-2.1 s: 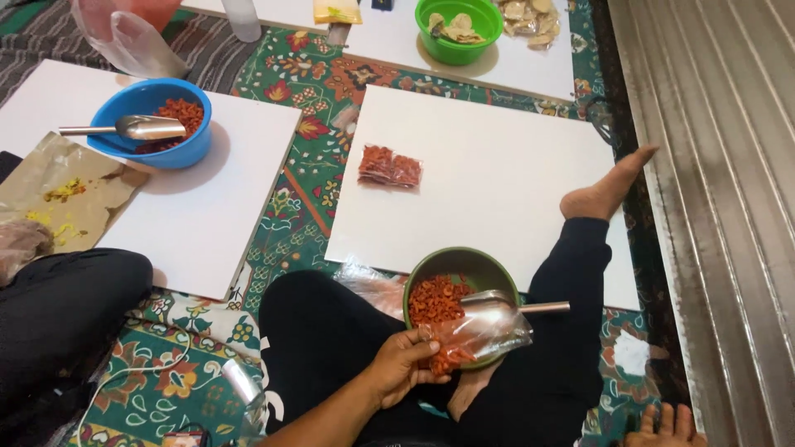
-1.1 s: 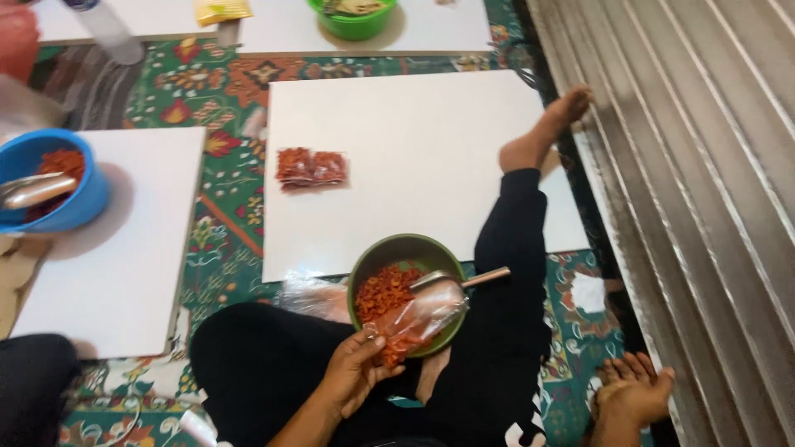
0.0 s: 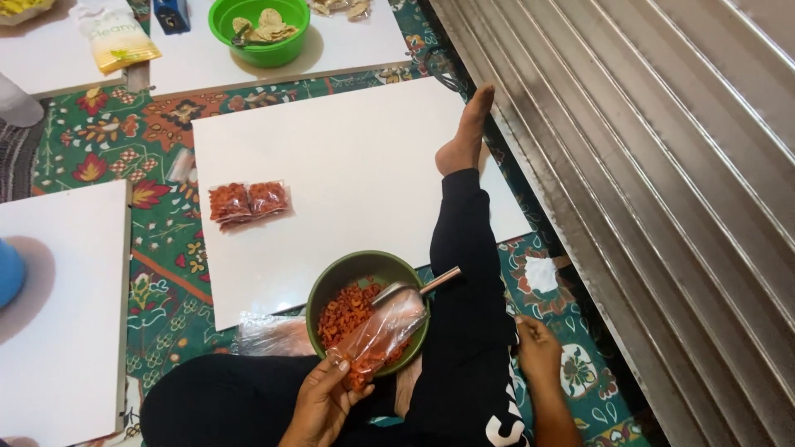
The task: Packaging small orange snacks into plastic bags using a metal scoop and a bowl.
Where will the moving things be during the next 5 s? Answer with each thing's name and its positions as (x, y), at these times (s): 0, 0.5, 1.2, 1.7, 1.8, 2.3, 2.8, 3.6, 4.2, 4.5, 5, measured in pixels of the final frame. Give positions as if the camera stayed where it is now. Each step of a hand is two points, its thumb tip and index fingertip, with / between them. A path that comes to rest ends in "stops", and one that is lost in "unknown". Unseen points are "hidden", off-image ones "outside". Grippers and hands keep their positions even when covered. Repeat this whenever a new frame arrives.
clear plastic bag partly filled with orange snacks: (379, 338) (374, 337) (371, 340) (372, 341) (370, 341) (370, 341) (368, 345) (365, 346) (369, 350) stops
left hand: (344, 363)/(358, 353) (340, 361)/(353, 351) (336, 363)/(348, 353) (332, 365)/(346, 349) (329, 365)/(345, 347) (329, 365)/(344, 346) (329, 362)/(340, 345) (327, 363)/(340, 346) (330, 356)/(346, 352) (322, 355)/(344, 350) (315, 357)/(337, 349)
right hand: (463, 136)/(483, 91) (511, 301)/(518, 268) (518, 308)/(522, 299) (496, 299)/(507, 278) (489, 299)/(503, 280) (466, 311)/(474, 291) (438, 346)/(432, 319) (421, 328)/(407, 322) (403, 328)/(393, 328) (403, 338)/(392, 325) (558, 267)/(539, 291)

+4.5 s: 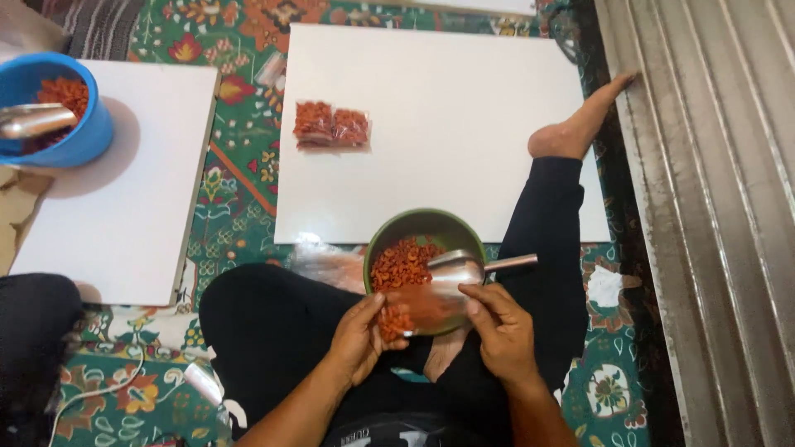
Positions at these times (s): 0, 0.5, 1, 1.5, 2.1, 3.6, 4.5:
clear plastic bag partly filled with orange snacks: (425, 308) (422, 308) (417, 308) (414, 312) (412, 308) (396, 295) (405, 294)
metal scoop: (467, 269) (467, 269) (467, 269) (467, 269) (467, 269) (464, 279) (515, 271)
white tissue: (605, 286) (605, 286) (605, 286) (605, 282) (592, 282) (615, 299) (615, 299)
left hand: (377, 296)/(397, 298) (370, 296)/(391, 296) (367, 295)/(390, 298) (365, 299)/(387, 299) (365, 297)/(386, 298) (363, 313)/(374, 300) (362, 311)/(378, 288)
right hand: (469, 306)/(460, 290) (639, 284)/(609, 301) (588, 322)/(589, 332) (600, 293)/(609, 286) (592, 295)/(603, 292) (508, 265)/(493, 266) (580, 258)/(554, 260)

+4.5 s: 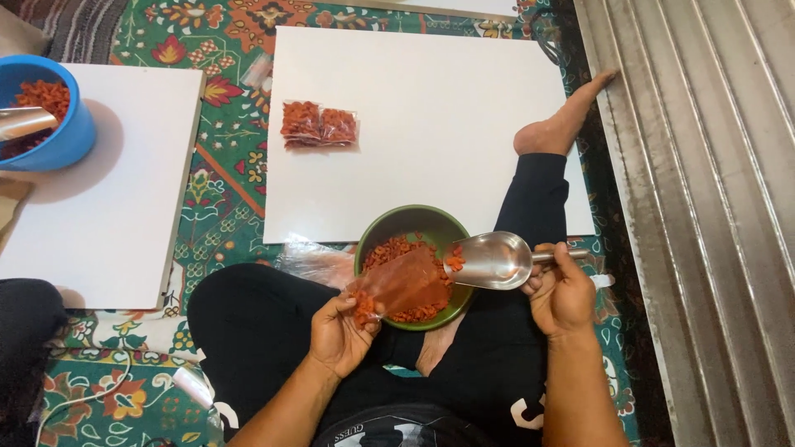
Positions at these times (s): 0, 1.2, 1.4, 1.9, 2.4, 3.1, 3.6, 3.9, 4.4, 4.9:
clear plastic bag partly filled with orange snacks: (396, 286) (409, 293) (410, 293) (410, 292) (408, 298) (414, 294) (417, 297) (417, 297) (430, 299) (431, 297)
metal scoop: (503, 260) (514, 264) (510, 266) (506, 267) (500, 274) (546, 259) (456, 265) stops
left hand: (353, 302)/(369, 280) (382, 306)/(383, 290) (381, 304)/(383, 292) (384, 302)/(387, 289) (386, 304)/(385, 292) (382, 287)/(398, 277) (381, 288)/(395, 280) (388, 289)/(399, 281) (392, 289)/(413, 282) (394, 285)/(398, 285)
right hand: (565, 247)/(540, 250) (578, 250)/(553, 252) (575, 250)/(550, 253) (570, 248)/(545, 252) (564, 242)/(540, 248) (644, 235)/(614, 237) (499, 248)/(491, 252) (531, 261)/(537, 250) (474, 292)/(469, 284) (472, 285)/(470, 274)

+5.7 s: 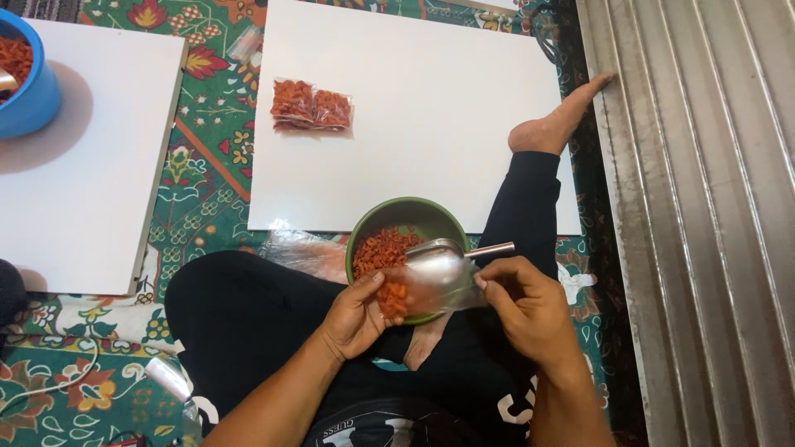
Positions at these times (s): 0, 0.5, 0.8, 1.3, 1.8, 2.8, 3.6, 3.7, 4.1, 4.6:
clear plastic bag partly filled with orange snacks: (425, 289) (421, 293) (422, 294) (398, 283) (394, 276) (393, 276) (392, 276) (390, 276) (384, 273) (384, 271)
metal scoop: (445, 260) (445, 260) (445, 260) (444, 258) (436, 254) (523, 244) (507, 223) (472, 234) (426, 236) (454, 261)
left hand: (379, 275)/(403, 275) (381, 275)/(404, 275) (375, 270)/(395, 272) (351, 251)/(376, 258) (345, 258)/(367, 264) (344, 257)/(361, 263) (347, 263)/(368, 255) (346, 264)/(369, 257) (339, 265)/(354, 261) (338, 260)/(357, 261)
right hand: (485, 289)/(481, 276) (460, 300)/(452, 291) (495, 275)/(478, 263) (486, 238)/(497, 231) (467, 240)/(467, 237) (598, 227)/(594, 222) (573, 211)/(579, 208) (514, 223)/(519, 215) (436, 248)/(431, 233) (484, 250)/(484, 247)

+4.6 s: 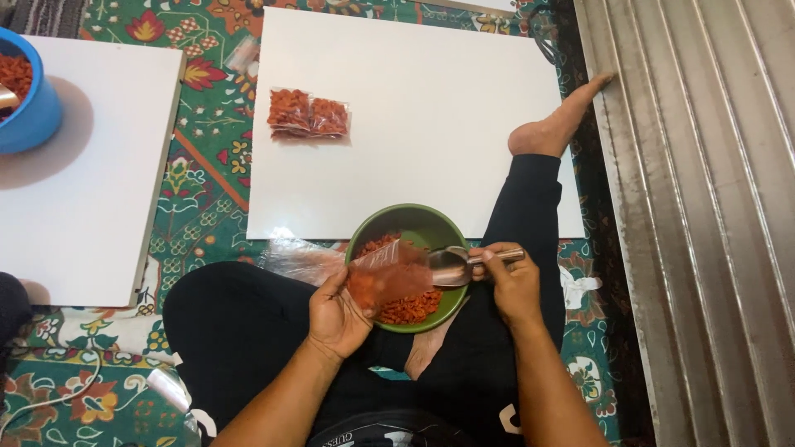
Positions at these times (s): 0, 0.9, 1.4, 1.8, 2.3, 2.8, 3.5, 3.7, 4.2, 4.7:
metal scoop: (457, 264) (451, 263) (513, 235) (479, 258) (436, 236) (450, 252) (447, 264) (442, 265) (483, 251) (491, 252)
right hand: (487, 252)/(487, 250) (495, 240)/(497, 243) (597, 198)/(592, 194) (558, 230)/(565, 212) (456, 234)/(455, 224) (467, 246)/(466, 239) (485, 241)/(486, 241) (479, 243)/(480, 244) (541, 230)/(539, 233) (571, 223)/(576, 215)

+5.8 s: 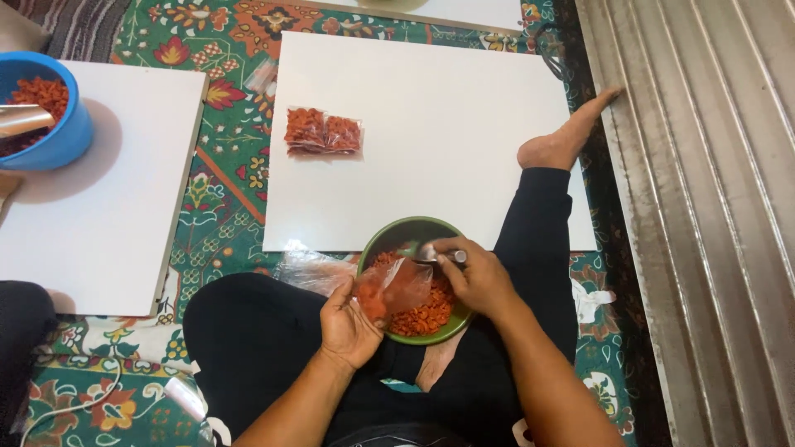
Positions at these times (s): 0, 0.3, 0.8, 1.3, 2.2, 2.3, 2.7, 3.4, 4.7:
clear plastic bag partly filled with orange snacks: (391, 288) (397, 283) (396, 286) (391, 282) (395, 285) (399, 279) (405, 272) (405, 264) (404, 275)
metal scoop: (430, 255) (461, 276) (468, 282) (476, 268) (519, 236) (502, 239) (462, 261) (444, 272) (513, 233)
left hand: (348, 273)/(368, 281) (348, 271)/(368, 277) (347, 273)/(366, 279) (347, 275)/(372, 267) (356, 278)/(382, 269) (354, 276)/(376, 272) (386, 296)/(390, 261) (374, 281)/(377, 261) (369, 282)/(383, 262)
right hand: (441, 261)/(438, 248) (469, 275)/(473, 269) (505, 261)/(505, 260) (521, 243)/(515, 239) (605, 218)/(608, 208) (569, 223)/(574, 218) (504, 242)/(510, 238) (480, 250)/(483, 250) (574, 188)/(573, 182)

